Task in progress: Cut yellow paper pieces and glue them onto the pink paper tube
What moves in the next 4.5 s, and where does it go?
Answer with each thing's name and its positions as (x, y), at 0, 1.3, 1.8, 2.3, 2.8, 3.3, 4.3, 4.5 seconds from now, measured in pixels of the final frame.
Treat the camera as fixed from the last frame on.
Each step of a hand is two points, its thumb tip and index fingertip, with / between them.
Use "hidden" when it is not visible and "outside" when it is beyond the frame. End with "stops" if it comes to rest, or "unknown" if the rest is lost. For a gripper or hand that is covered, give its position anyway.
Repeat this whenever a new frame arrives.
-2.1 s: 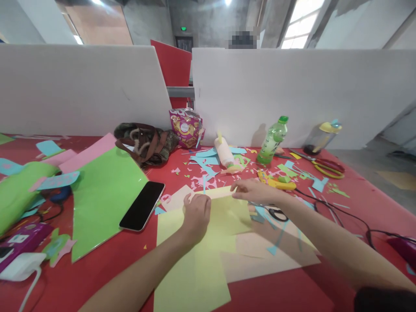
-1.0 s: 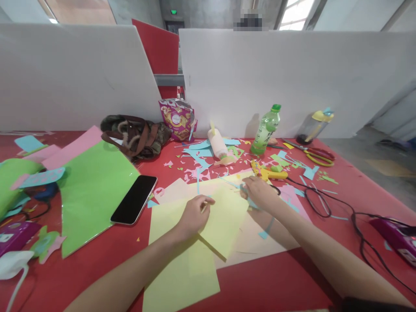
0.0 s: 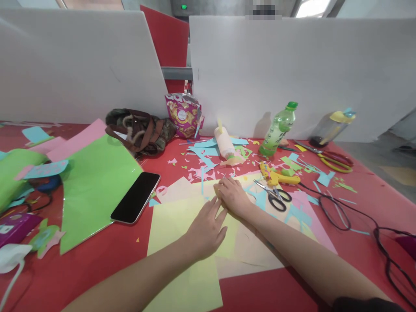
small yellow paper sheet: (224, 234) (225, 238) (226, 238) (217, 231) (215, 230) (208, 247) (203, 250) (203, 250)
left hand: (227, 225)/(228, 207) (227, 225)/(229, 209) (227, 226)/(228, 209) (213, 199)/(214, 193) (212, 196)/(214, 203) (215, 205)/(216, 212) (214, 210)/(215, 217) (215, 210)/(216, 218)
right hand: (223, 191)/(217, 189) (222, 193)/(217, 190) (222, 192)/(218, 191) (219, 189)/(218, 192) (219, 188)/(219, 193) (222, 198)/(220, 204) (218, 207)/(219, 211) (219, 208)/(220, 212)

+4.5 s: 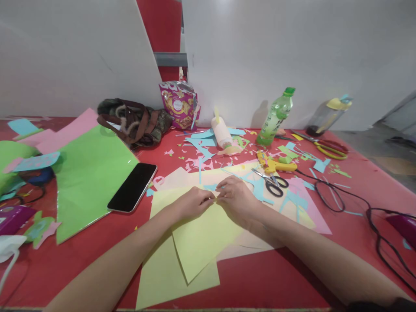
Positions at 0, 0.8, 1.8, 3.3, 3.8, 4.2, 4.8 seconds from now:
small yellow paper sheet: (203, 236) (202, 237) (202, 236) (203, 237) (203, 237) (203, 237) (218, 234)
right hand: (218, 197)/(219, 200) (220, 194)/(218, 198) (218, 193)/(219, 197) (221, 191)/(220, 197) (218, 196)/(220, 200) (217, 197)/(220, 200) (221, 188)/(220, 193)

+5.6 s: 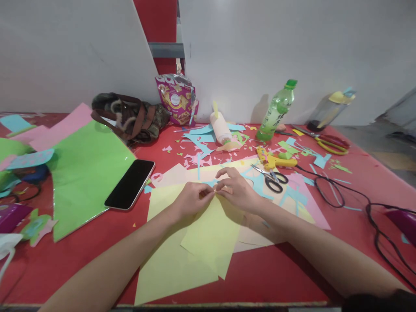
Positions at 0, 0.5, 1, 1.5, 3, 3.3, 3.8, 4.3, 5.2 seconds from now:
small yellow paper sheet: (213, 234) (213, 238) (206, 236) (202, 234) (204, 234) stops

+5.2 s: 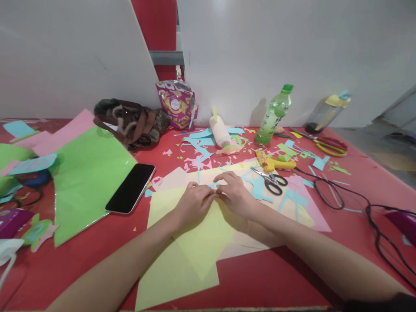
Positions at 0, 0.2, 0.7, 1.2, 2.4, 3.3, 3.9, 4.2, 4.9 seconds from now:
small yellow paper sheet: (206, 235) (206, 235) (211, 233) (211, 232) (211, 230) (213, 229) (210, 228) (211, 226) (208, 229)
right hand: (219, 190)/(219, 197) (219, 191)/(220, 197) (217, 192)/(220, 196) (220, 188)/(220, 194) (220, 187)/(221, 193) (222, 185)/(221, 191) (222, 186)/(221, 192) (222, 182)/(223, 189) (219, 188)/(217, 192)

